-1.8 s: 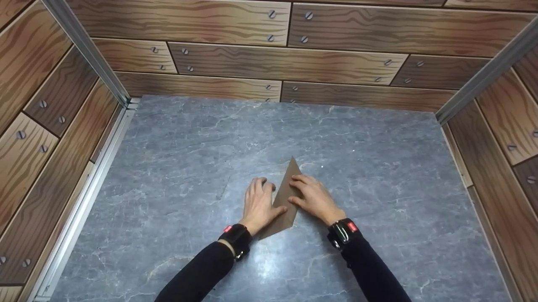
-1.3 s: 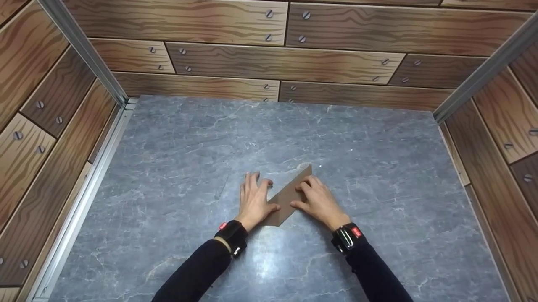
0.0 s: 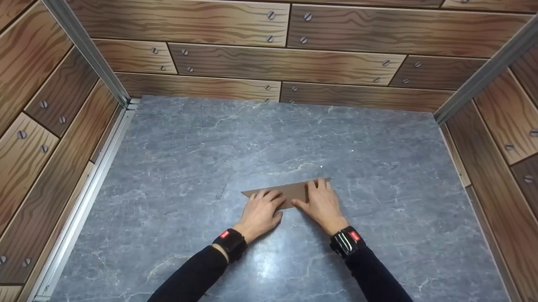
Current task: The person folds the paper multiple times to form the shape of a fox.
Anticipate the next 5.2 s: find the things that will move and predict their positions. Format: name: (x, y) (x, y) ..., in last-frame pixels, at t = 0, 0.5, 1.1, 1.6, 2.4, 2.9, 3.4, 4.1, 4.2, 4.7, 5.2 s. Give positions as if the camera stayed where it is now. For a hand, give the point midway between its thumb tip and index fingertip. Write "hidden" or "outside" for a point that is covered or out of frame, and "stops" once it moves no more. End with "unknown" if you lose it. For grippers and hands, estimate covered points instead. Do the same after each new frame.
right hand: (307, 198) (310, 199) (313, 199) (314, 196) (325, 190) (327, 191) (320, 195) (310, 210) (309, 211) (306, 213) (304, 214)

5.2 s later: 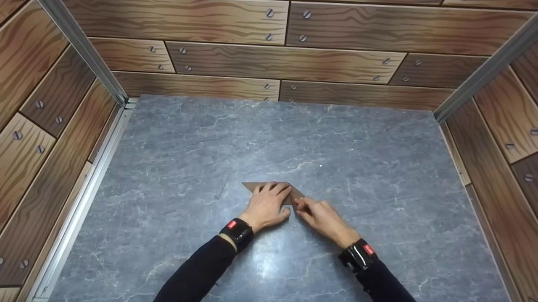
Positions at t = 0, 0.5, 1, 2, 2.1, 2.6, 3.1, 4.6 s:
right hand: (304, 213) (303, 217) (303, 221) (307, 220) (308, 215) (307, 206) (309, 204) (303, 188)

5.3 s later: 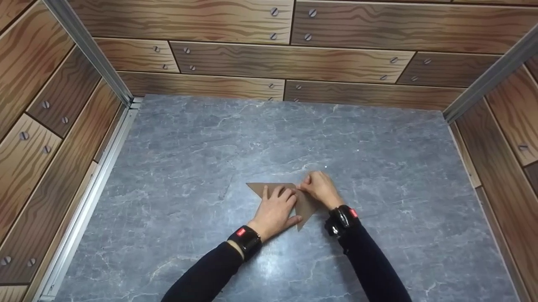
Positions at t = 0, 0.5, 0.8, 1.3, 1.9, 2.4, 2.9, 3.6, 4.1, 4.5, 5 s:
left hand: (306, 211) (307, 209) (307, 209) (307, 209) (308, 207) (302, 207) (295, 204) (292, 199) (279, 187) (276, 188) (273, 186)
right hand: (311, 191) (324, 203) (329, 208) (324, 205) (313, 206) (315, 206) (315, 206) (308, 200) (308, 200) (307, 201) (304, 203)

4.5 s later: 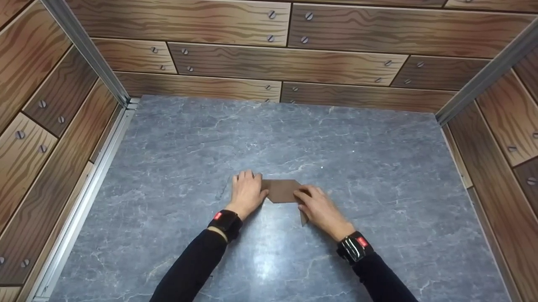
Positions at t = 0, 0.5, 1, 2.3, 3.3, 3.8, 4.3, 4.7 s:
left hand: (272, 188) (270, 187) (274, 187) (288, 201) (289, 204) (293, 206) (295, 210) (297, 212)

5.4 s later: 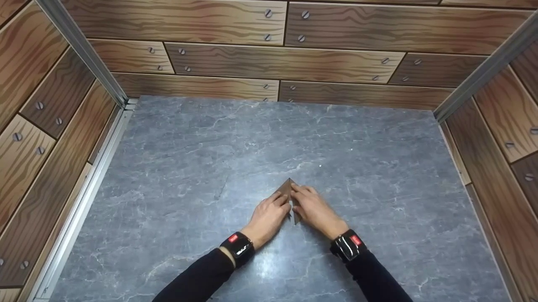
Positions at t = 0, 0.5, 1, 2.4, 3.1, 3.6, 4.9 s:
left hand: (295, 211) (294, 214) (290, 219) (284, 216) (276, 199) (277, 196) (289, 184)

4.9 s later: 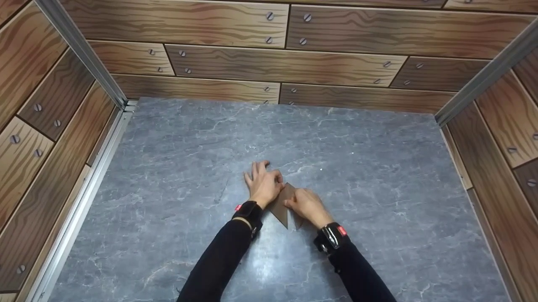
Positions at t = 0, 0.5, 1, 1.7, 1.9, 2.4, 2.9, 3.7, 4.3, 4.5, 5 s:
brown origami paper: (284, 201) (284, 202) (285, 202) (284, 202) (284, 202) (284, 202) (288, 202) (290, 203) (289, 197) (290, 191) (289, 176)
left hand: (290, 188) (291, 186) (289, 189) (279, 201) (275, 203) (272, 206) (272, 207) (273, 207) (281, 193) (282, 188) (284, 180)
right hand: (297, 207) (297, 208) (297, 207) (297, 207) (296, 207) (296, 207) (306, 196) (309, 200) (309, 194) (310, 189) (312, 182)

